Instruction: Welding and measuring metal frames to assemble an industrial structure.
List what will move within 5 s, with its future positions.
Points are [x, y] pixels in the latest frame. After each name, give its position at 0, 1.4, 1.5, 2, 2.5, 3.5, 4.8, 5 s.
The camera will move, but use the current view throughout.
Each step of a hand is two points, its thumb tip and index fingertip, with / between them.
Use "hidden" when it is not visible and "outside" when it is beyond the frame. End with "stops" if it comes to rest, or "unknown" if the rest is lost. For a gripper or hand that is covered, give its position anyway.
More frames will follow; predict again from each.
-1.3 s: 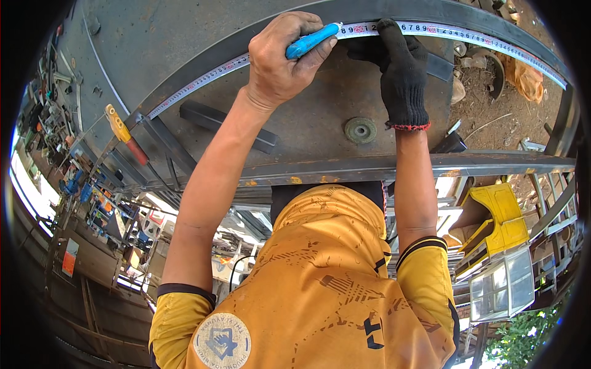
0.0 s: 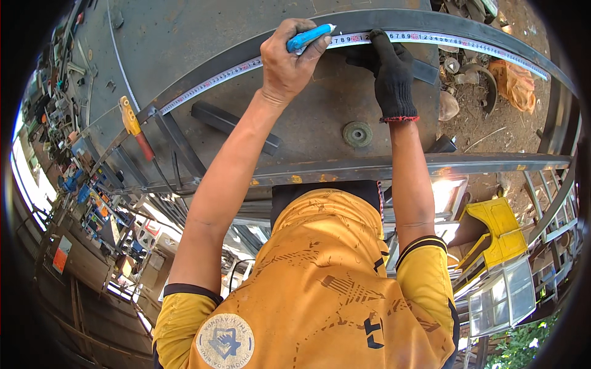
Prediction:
blue marker pen: [309, 37] [312, 117] [307, 119] [292, 134] [326, 122] [307, 123] [302, 127] [303, 127]
white measuring tape strip: [351, 39] [277, 135] [276, 138] [292, 147] [337, 130] [331, 136] stops
left hand: [329, 36]/[313, 30] [339, 138]/[322, 127] [338, 141]/[319, 130] [316, 153]/[306, 142] [339, 145]/[335, 132] [315, 141]/[318, 131] [305, 139]/[310, 133] [306, 140]/[310, 134]
right hand: [378, 36]/[362, 36] [375, 76]/[353, 90] [390, 84]/[370, 98] [388, 152]/[392, 159] [400, 136]/[406, 126] [393, 133]/[395, 131] stops

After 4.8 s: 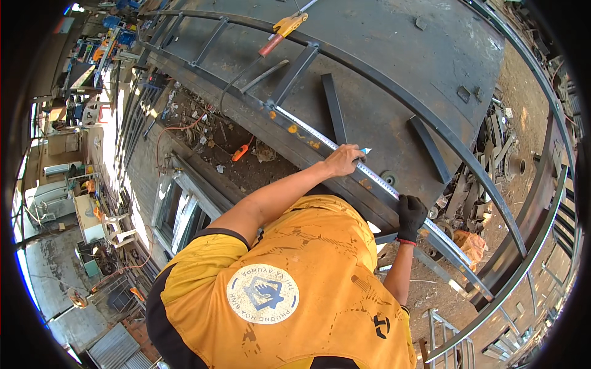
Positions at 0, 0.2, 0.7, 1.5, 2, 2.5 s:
blue marker pen: [362, 153] [363, 153] [361, 154] [349, 162] [371, 187] [375, 191]
white measuring tape strip: [371, 174] [371, 175] [371, 180] [372, 179] [379, 185] [386, 192]
left hand: [356, 161]/[362, 160] [356, 162]/[362, 161] [356, 166]/[361, 162] [357, 169]/[358, 159] [377, 197]/[372, 188] [382, 200]/[378, 191]

